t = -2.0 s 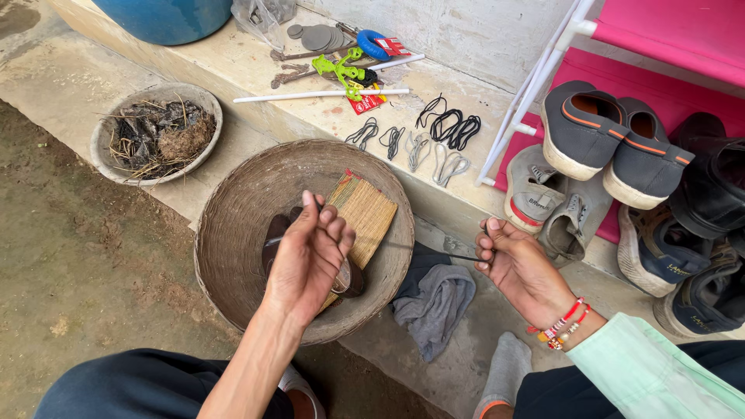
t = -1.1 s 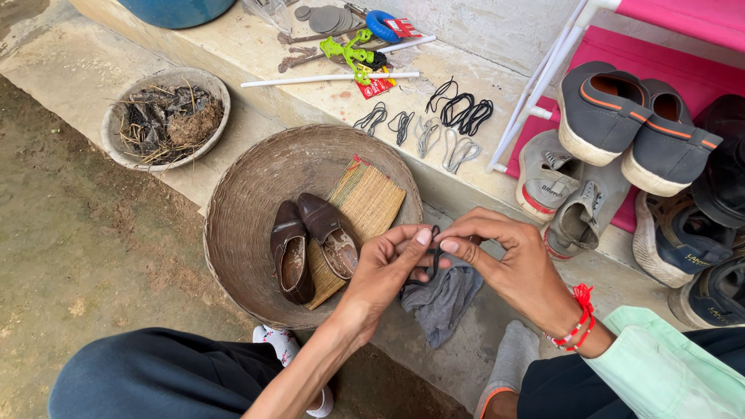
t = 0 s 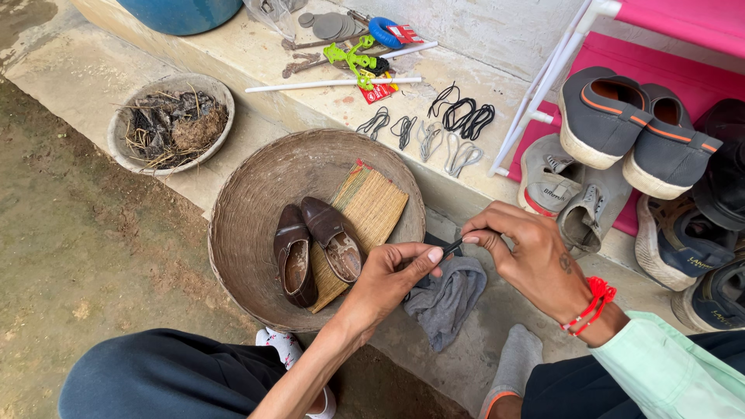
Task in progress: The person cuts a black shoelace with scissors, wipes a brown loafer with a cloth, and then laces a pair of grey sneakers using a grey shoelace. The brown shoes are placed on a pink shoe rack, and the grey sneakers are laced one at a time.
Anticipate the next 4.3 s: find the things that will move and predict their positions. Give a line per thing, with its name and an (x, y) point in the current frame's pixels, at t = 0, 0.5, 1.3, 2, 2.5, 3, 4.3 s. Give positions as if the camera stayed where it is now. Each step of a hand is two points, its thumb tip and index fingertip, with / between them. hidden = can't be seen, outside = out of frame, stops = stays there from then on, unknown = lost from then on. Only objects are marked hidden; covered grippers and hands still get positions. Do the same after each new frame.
black shoelace: (451, 248) (454, 238) (447, 222) (439, 223) (438, 222) (428, 252) (395, 265)
left hand: (437, 254)/(448, 263) (437, 251)/(447, 257) (430, 240)/(439, 245) (431, 240)/(439, 242) (432, 237)/(439, 241) (377, 214)/(393, 215) (356, 199)/(370, 199)
right hand: (469, 238)/(466, 230) (472, 230)/(466, 221) (470, 220)/(458, 210) (458, 237)/(447, 226) (454, 238)/(441, 230) (483, 226)/(486, 223) (411, 281)/(397, 276)

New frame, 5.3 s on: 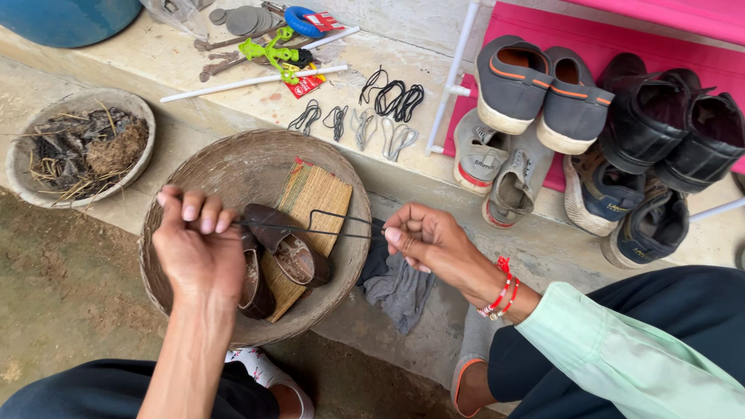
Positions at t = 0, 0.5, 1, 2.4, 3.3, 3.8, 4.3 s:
black shoelace: (314, 230) (378, 227) (393, 234) (382, 225) (386, 226) (388, 233) (388, 234)
left hand: (161, 197)/(173, 198) (371, 230)/(372, 195) (393, 244)/(394, 240) (389, 234)/(397, 236) (384, 232)/(394, 237) stops
right hand: (388, 233)/(387, 236) (394, 234)/(391, 226) (398, 236)/(393, 223) (398, 233)/(386, 181) (395, 230)/(380, 177) (396, 241)/(374, 185) (397, 237)/(374, 190)

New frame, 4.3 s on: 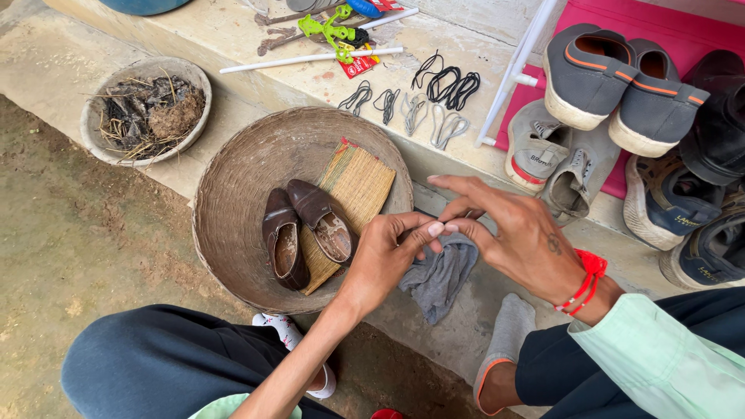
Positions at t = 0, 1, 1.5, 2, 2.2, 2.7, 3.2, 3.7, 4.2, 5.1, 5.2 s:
black shoelace: (442, 225) (446, 154) (386, 175) (371, 240) (386, 260) (429, 244) (420, 258) (435, 241) (435, 186) (407, 62) (401, 58)
left hand: (440, 225)/(446, 234) (326, 189)/(326, 189) (260, 162)/(278, 167) (279, 169)/(290, 159) (339, 183)/(353, 184) (425, 224)/(438, 227) (432, 233)/(440, 236) (432, 240)/(433, 242) (389, 205)/(393, 206) (345, 171)/(328, 140) (343, 167)/(327, 137)
right hand: (453, 229)/(435, 178) (578, 123)/(569, 114) (520, 191)/(505, 187) (468, 269)/(443, 262) (461, 264)/(434, 251) (448, 236)/(442, 199) (445, 239)/(436, 197) (449, 252)/(435, 235) (487, 176)/(489, 164) (431, 31)/(434, 28) (425, 32)/(428, 29)

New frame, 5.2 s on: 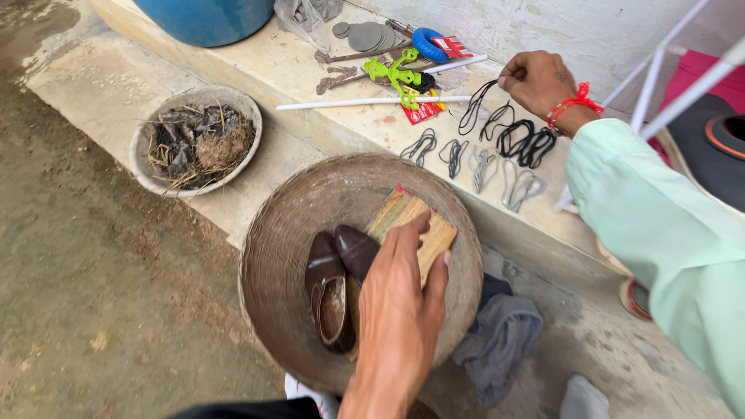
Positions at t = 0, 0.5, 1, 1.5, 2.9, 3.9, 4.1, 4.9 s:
brown leather loafer: (357, 251) (357, 251) (357, 251) (357, 251) (376, 269) (358, 243) (406, 214) (468, 222)
grey cloth: (501, 345) (501, 345) (501, 345) (501, 345) (501, 345) (501, 345) (496, 351) outside
left hand: (443, 255)/(424, 216) (422, 262)/(402, 221) (384, 259)/(359, 215) (381, 287)/(362, 244) (369, 265)/(375, 270) (349, 254)/(359, 246) (390, 236)/(403, 223) (454, 246)/(479, 225)
right hand: (505, 82)/(507, 79) (513, 76)/(517, 63) (487, 120)/(473, 97) (530, 292)/(476, 260) (572, 345)/(548, 325) (498, 332)/(529, 299) (502, 331)/(514, 315) (663, 279)/(631, 258)

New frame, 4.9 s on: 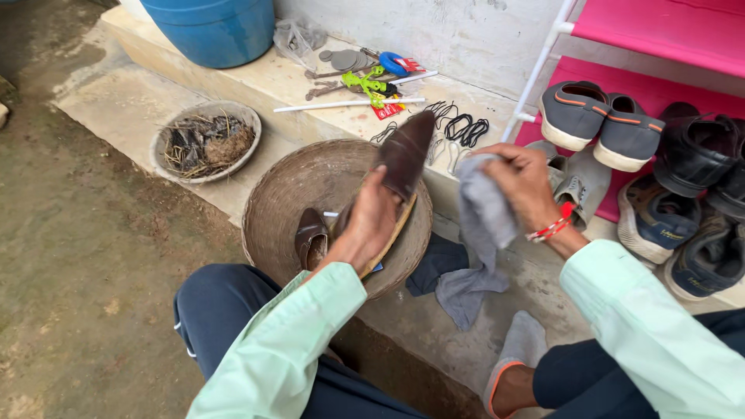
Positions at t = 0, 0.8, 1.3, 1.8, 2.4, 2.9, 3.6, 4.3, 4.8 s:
brown leather loafer: (398, 165) (465, 158) (435, 150) (423, 148) (369, 207) (360, 239) (347, 249) stops
brown leather loafer: (312, 237) (312, 237) (312, 237) (312, 237) (312, 237) (312, 237) (306, 232) (396, 187) (390, 210)
grey cloth: (483, 233) (451, 236) (465, 226) (457, 258) (458, 264) (448, 265) (456, 272) (437, 229) (458, 252)
left hand: (382, 166)/(402, 162) (404, 181)/(448, 187) (389, 155)/(438, 151) (374, 149)/(425, 143) (338, 195)/(365, 193) (338, 244)/(347, 241) (289, 245)/(302, 240) (388, 197)/(396, 199) (372, 215)/(382, 213)
right hand: (487, 165)/(473, 158) (441, 189)/(422, 168) (463, 165)/(459, 150) (445, 227)/(447, 217) (457, 225)/(457, 204) (451, 224)/(449, 211) (462, 220)/(460, 216) (429, 176)/(436, 158) (467, 189)/(461, 171)

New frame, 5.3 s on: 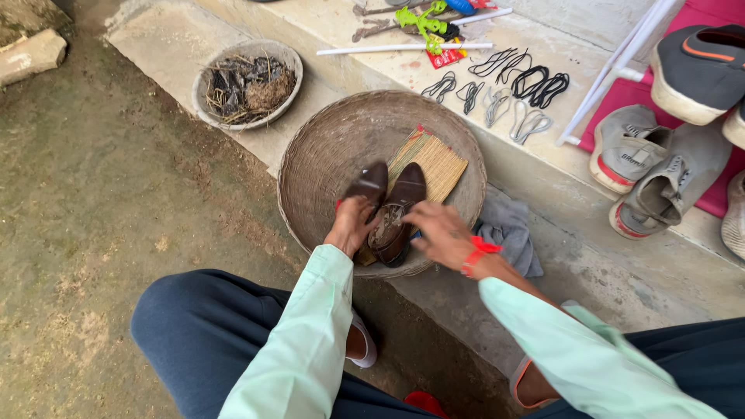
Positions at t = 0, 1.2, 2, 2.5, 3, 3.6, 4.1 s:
brown leather loafer: (398, 213) (448, 178) outside outside outside hidden hidden
brown leather loafer: (364, 196) (409, 200) hidden outside outside hidden hidden
light grey sneaker with red heel trim: (629, 148) (629, 148) (629, 148) (629, 148) (629, 148) (629, 148) (659, 135)
light grey sneaker with red heel trim: (672, 184) (672, 184) (672, 184) (672, 184) (672, 184) (672, 184) (707, 175)
left hand: (360, 195)/(365, 193) (406, 238)/(410, 192) unknown
right hand: (416, 245)/(405, 221) (449, 226)/(446, 191) unknown

